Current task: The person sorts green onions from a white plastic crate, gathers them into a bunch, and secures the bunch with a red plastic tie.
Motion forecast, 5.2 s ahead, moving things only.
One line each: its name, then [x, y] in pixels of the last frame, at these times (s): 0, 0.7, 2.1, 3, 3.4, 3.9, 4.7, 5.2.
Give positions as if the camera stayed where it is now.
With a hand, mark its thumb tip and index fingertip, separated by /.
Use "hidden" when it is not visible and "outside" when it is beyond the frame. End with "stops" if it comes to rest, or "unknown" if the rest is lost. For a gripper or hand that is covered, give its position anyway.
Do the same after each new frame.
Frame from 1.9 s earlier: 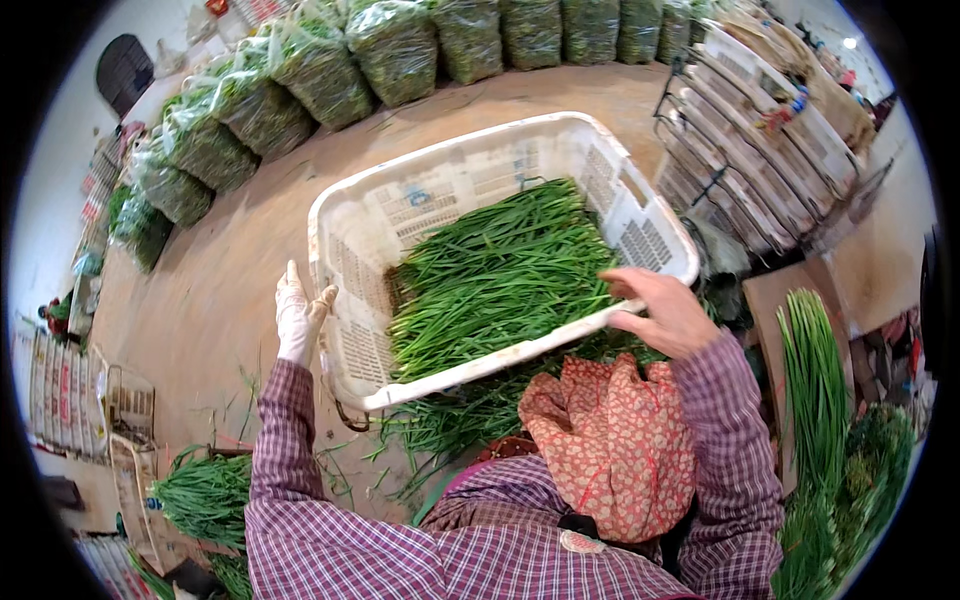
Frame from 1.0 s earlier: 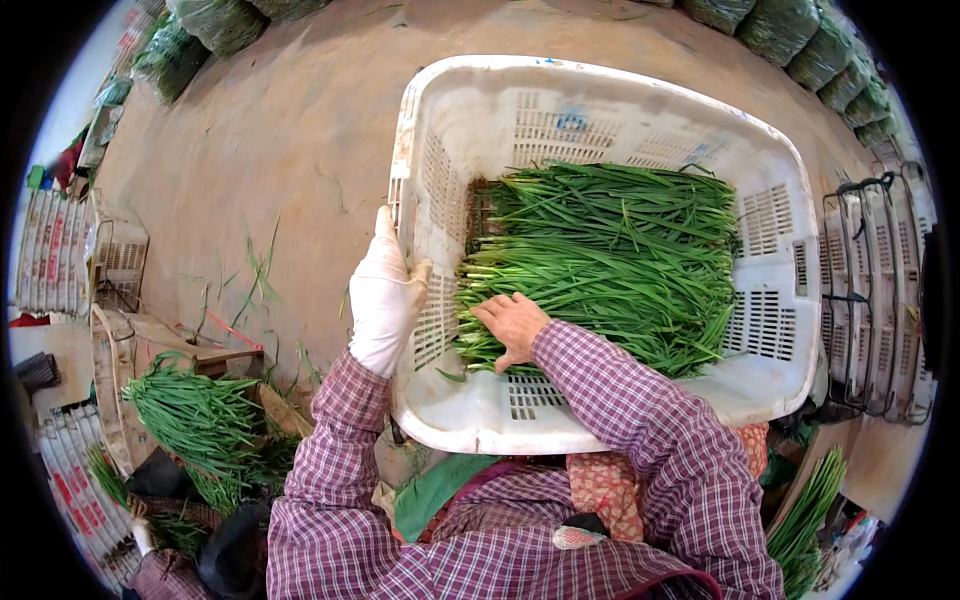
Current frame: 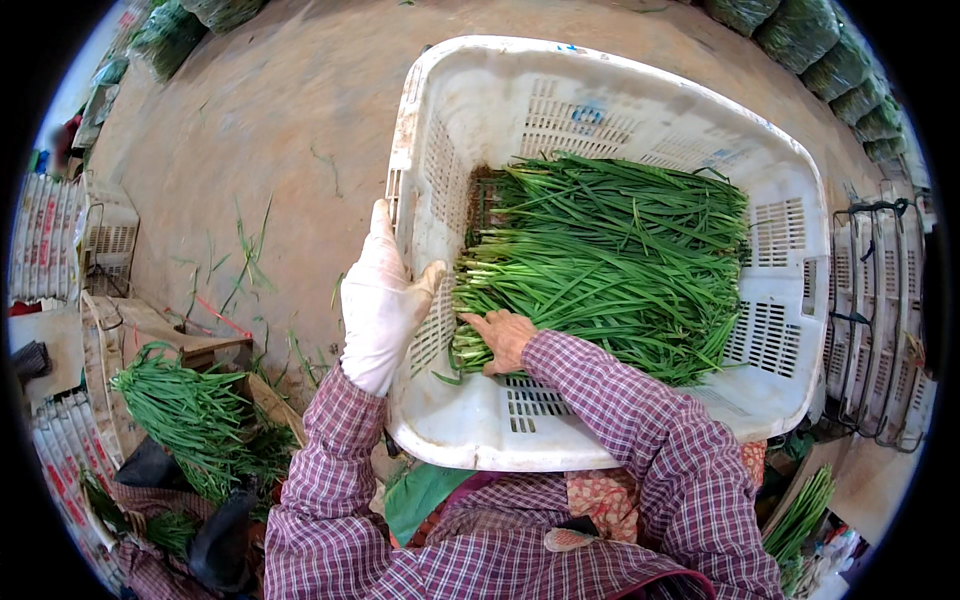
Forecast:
white plastic crate: [606, 258] [598, 254] [673, 279] [695, 277] stops
bunch of green onions: hidden [575, 336] [596, 284] [601, 281] [568, 294] [592, 298] [654, 312] [658, 301]
left hand: [432, 268]/[377, 204] [439, 269]/[375, 203] [427, 265]/[369, 193] [543, 225]/[548, 211] [543, 207]/[561, 203] [584, 208]/[593, 203] [662, 289]/[659, 234] [662, 280]/[660, 242]
right hand: [487, 374]/[473, 317] [470, 373]/[467, 329] [534, 290]/[546, 241] [583, 301]/[601, 234] [552, 284]/[615, 177] [610, 273]/[652, 194] [664, 274]/[697, 220] [667, 283]/[694, 218]

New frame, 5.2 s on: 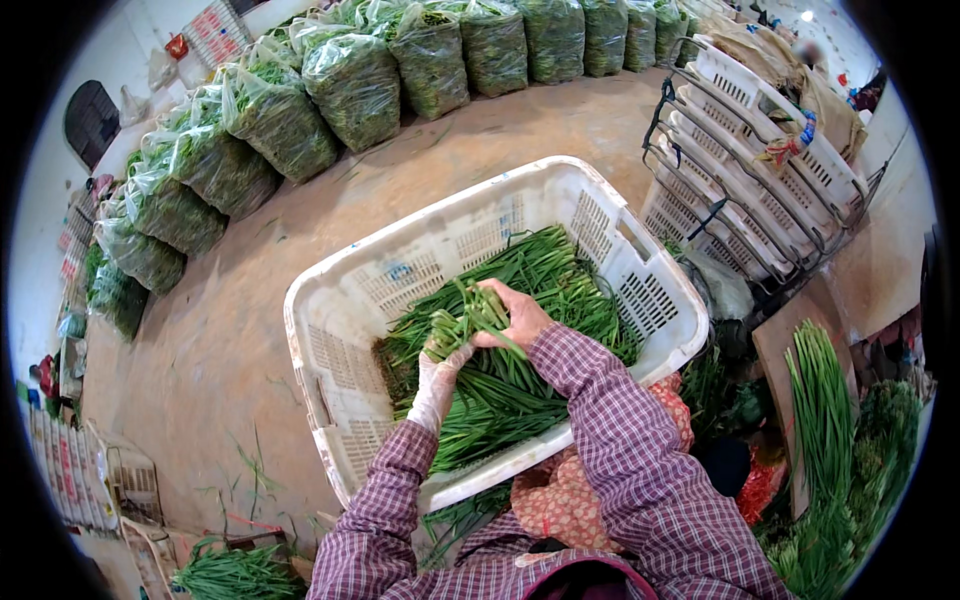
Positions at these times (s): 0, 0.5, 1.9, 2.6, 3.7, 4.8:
bunch of green onions: [483, 357] [488, 366] [727, 331] [739, 379] [677, 489] [668, 447]
left hand: [472, 344]/[462, 322] [480, 343]/[475, 329] [451, 367]/[436, 322] [661, 352]/[645, 279] [776, 376]/[750, 316] [654, 480]/[656, 441]
right hand: [474, 343]/[472, 291] [470, 340]/[460, 315] [850, 262]/[852, 231] [856, 357]/[847, 329] [765, 390]/[746, 360] [704, 441]/[701, 370]

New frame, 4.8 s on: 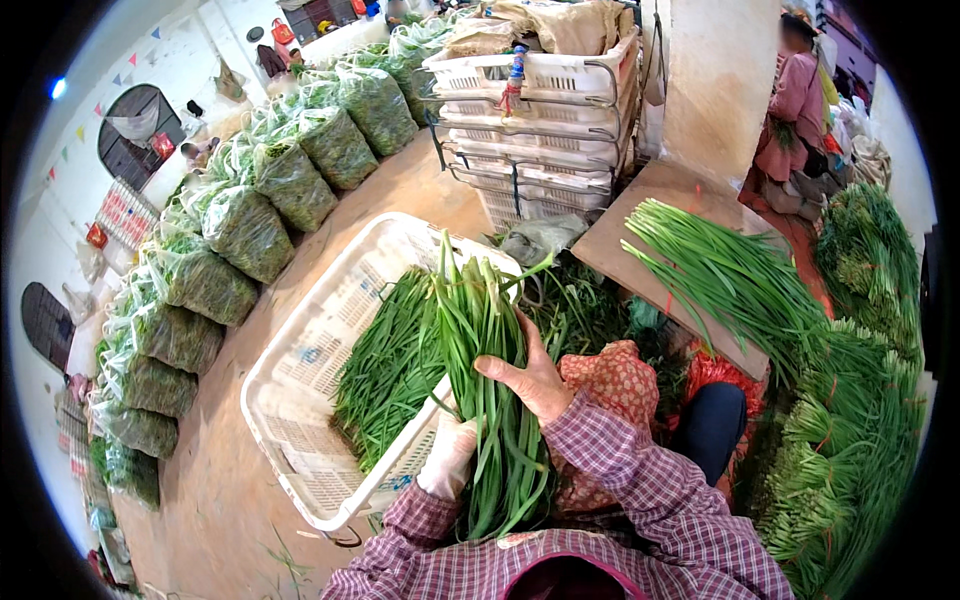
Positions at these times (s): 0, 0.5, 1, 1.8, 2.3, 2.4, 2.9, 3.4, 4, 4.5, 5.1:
bunch of green onions: [492, 382] [468, 372] [398, 375] [420, 357] [416, 350] [420, 348] [413, 351] [387, 351] [386, 358] [406, 372] [404, 370]
single green onion leaf: hidden hidden hidden hidden hidden hidden [470, 325] [552, 321] [557, 313] hidden hidden
left hand: [497, 415]/[491, 383] [512, 459]/[507, 431] [427, 451]/[433, 430] [413, 434]/[413, 380] [389, 416]/[385, 358] [393, 410]/[388, 350] [400, 385]/[389, 310] [355, 381]/[350, 314] [357, 377]/[366, 315] [373, 386]/[396, 324] [359, 386]/[374, 327]
right hand: [483, 358]/[509, 310] [478, 358]/[503, 310] [530, 297]/[539, 253] [560, 260]/[558, 255] [553, 294]/[565, 264] [506, 330]/[520, 295] [528, 307]/[528, 303] [606, 308]/[618, 290] [588, 318]/[591, 309] [495, 321]/[490, 314] [559, 302]/[559, 294]

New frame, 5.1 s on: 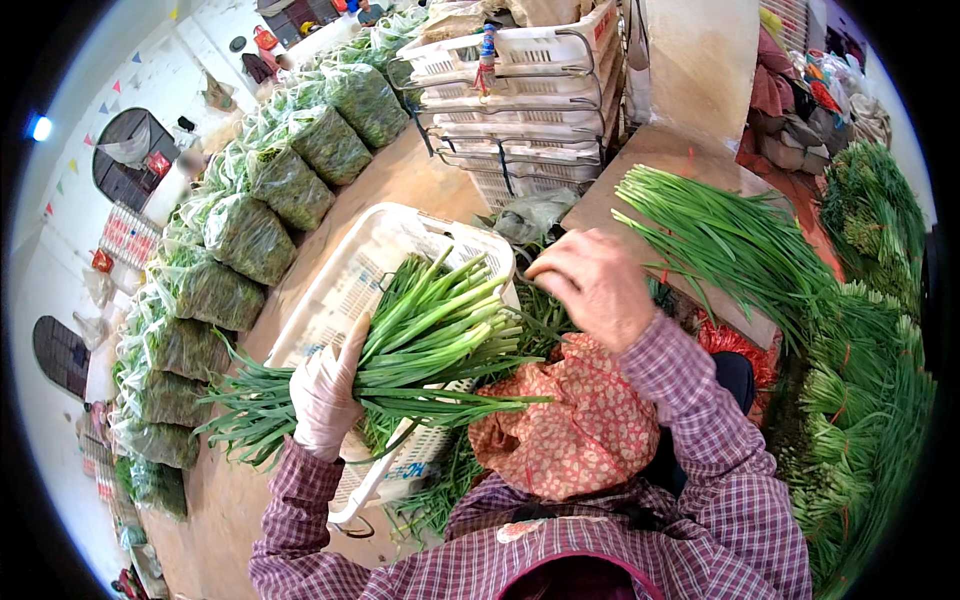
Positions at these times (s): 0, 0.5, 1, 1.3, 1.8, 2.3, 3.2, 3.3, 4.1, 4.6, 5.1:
bunch of green onions: [398, 357] [404, 354] [392, 350] [386, 349] [365, 344] [403, 347] [411, 363] [417, 366] [415, 363] [413, 382] [409, 377]
left hand: [356, 376]/[363, 317] [354, 377]/[379, 314] [353, 366]/[345, 315] [363, 368]/[349, 316] [381, 413]/[384, 377] [407, 425]/[422, 402] [409, 440]/[435, 428] [413, 445]/[436, 439] [419, 436]/[439, 417] [413, 440]/[434, 430] [411, 447]/[434, 420]
right hand: [546, 278]/[546, 269] [493, 300]/[503, 289] [520, 317]/[524, 273] [539, 303]/[532, 302] [607, 287]/[610, 274] [492, 293]/[495, 278] [484, 300]/[488, 284] [517, 247]/[513, 245] [458, 380]/[454, 367] [604, 205]/[582, 201] [471, 337]/[497, 277]

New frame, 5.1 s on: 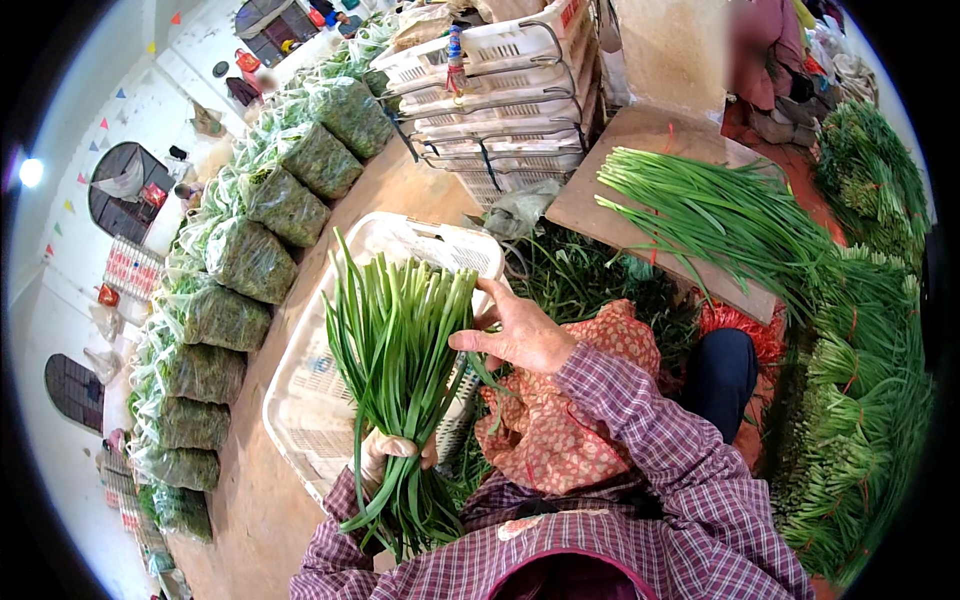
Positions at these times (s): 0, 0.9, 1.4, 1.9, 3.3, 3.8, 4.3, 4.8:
bunch of green onions: [402, 382] [401, 361] [513, 311] [491, 357] [509, 376] [494, 382] [514, 369] [522, 367]
left hand: [409, 450]/[431, 423] [428, 408]/[436, 391] [524, 370]/[450, 275] [364, 340]/[413, 281] [419, 336]/[462, 279] [396, 341]/[455, 271] [451, 316]/[469, 271] [444, 307]/[454, 266]
right hand: [455, 339]/[477, 277] [488, 309]/[513, 267] [491, 277]/[479, 264] [498, 384]/[477, 338] [405, 244]/[439, 228] [463, 149]/[448, 180] [444, 264]/[451, 224] [453, 263]/[460, 216]

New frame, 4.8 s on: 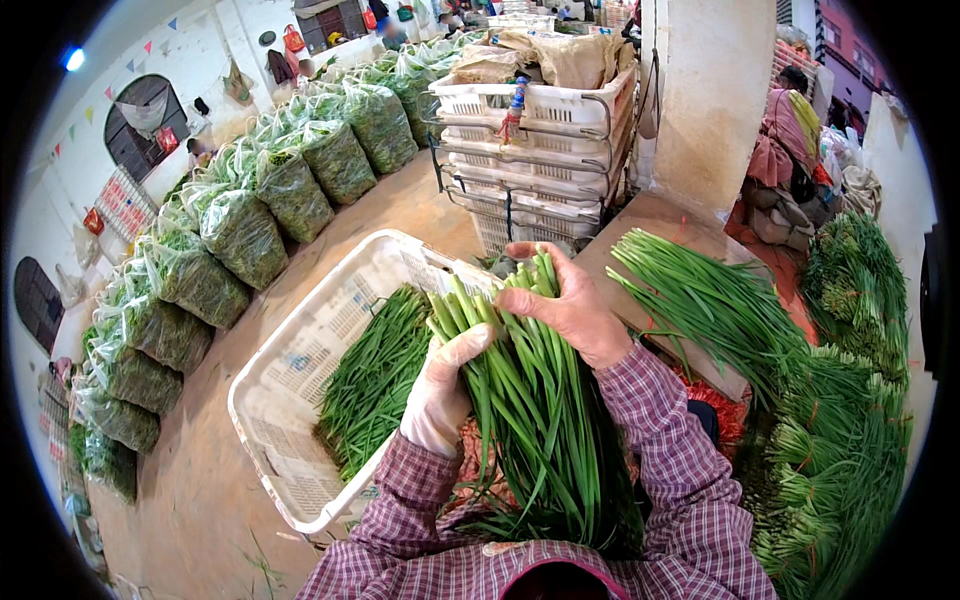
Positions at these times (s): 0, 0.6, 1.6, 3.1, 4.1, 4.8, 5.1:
bunch of green onions: [540, 402] [545, 400] [546, 403] [525, 367] [512, 426] stops
left hand: [487, 334]/[495, 300] [485, 327]/[497, 308] [495, 333]/[502, 308] [477, 245]/[496, 207] [483, 345]/[527, 324] [479, 346]/[514, 333] [480, 348]/[529, 312]
right hand: [503, 297]/[509, 258] [520, 299]/[512, 275] [511, 304]/[507, 289] [505, 198]/[499, 180] [517, 298]/[521, 263] [506, 344]/[520, 333] [538, 278]/[527, 289]

